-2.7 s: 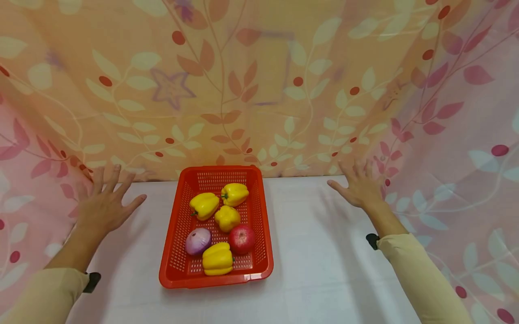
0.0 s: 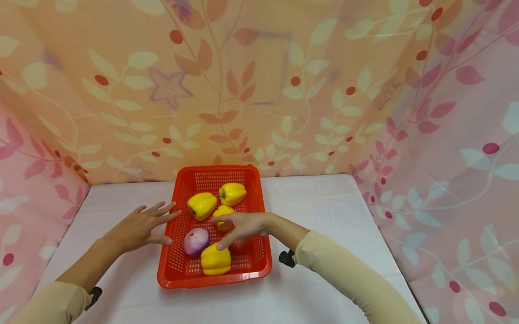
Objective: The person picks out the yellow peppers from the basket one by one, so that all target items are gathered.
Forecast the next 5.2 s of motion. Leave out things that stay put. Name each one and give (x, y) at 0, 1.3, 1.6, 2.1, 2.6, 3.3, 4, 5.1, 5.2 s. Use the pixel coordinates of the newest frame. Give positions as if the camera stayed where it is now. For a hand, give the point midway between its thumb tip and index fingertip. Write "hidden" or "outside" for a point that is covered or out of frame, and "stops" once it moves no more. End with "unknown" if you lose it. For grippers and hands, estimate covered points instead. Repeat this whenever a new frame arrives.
yellow bell pepper: (216, 259) (217, 258) (215, 258) (212, 259) (210, 259) (219, 224) (267, 175) (321, 193) (322, 193)
purple onion: (196, 241) (196, 241) (195, 240) (197, 225) (202, 229) stops
right hand: (211, 237) (208, 255) (210, 255) (206, 255) (201, 259) (213, 221) (266, 170) (323, 187) (324, 187)

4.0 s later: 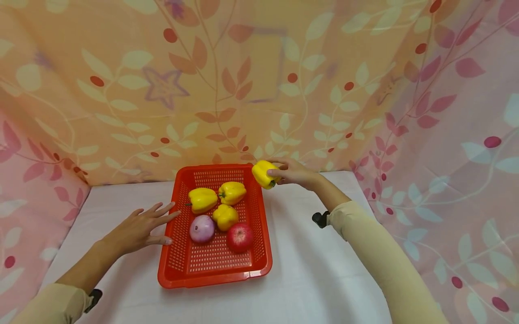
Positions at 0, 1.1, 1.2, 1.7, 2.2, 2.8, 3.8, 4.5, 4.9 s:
yellow bell pepper: (265, 174) (320, 191) (321, 191) (320, 193) (320, 193) (323, 192) (329, 193) stops
right hand: (265, 169) (323, 184) (324, 185) (323, 187) (325, 187) (330, 186) (332, 178) (274, 179) (243, 194)

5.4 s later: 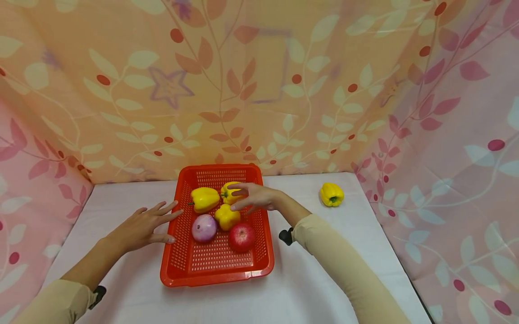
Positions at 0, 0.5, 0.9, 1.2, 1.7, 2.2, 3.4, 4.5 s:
yellow bell pepper: (228, 217) (228, 217) (228, 217) (228, 217) (225, 216) (221, 215) (214, 213) (250, 189)
right hand: (227, 199) (219, 205) (220, 209) (220, 214) (220, 213) (215, 210) (210, 206) (251, 182)

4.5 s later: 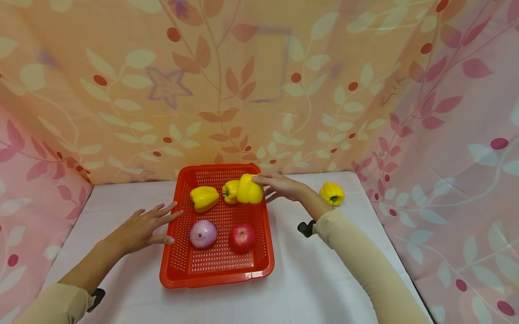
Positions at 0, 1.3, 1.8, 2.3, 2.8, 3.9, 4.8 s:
yellow bell pepper: (250, 189) (300, 197) stops
right hand: (250, 183) (304, 190) (304, 186) (305, 187) (305, 187) (251, 168) (237, 178)

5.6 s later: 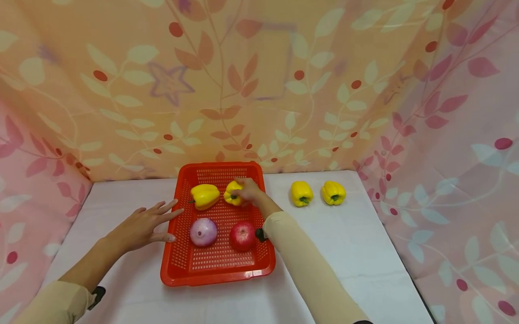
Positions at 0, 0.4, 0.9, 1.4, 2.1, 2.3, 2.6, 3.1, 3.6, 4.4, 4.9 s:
yellow bell pepper: (235, 193) (235, 196) (233, 198) (228, 200) (244, 202) (251, 203) (266, 203) (308, 204) (333, 216) (341, 219) (341, 219)
right hand: (231, 186) (231, 190) (228, 193) (223, 195) (239, 197) (247, 198) (263, 199) (306, 202) (333, 213) (341, 217) (341, 216)

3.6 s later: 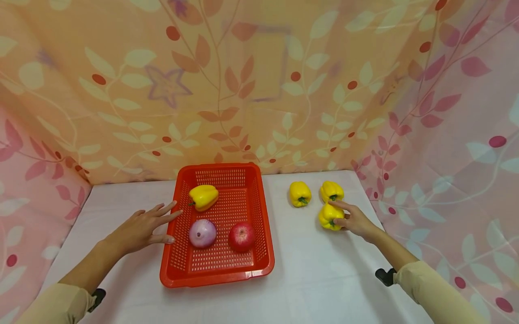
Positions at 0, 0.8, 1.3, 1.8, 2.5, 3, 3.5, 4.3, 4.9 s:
right hand: (331, 213) (340, 216) (339, 216) (340, 207) (297, 169) (257, 164) (228, 177) (208, 189) (201, 193)

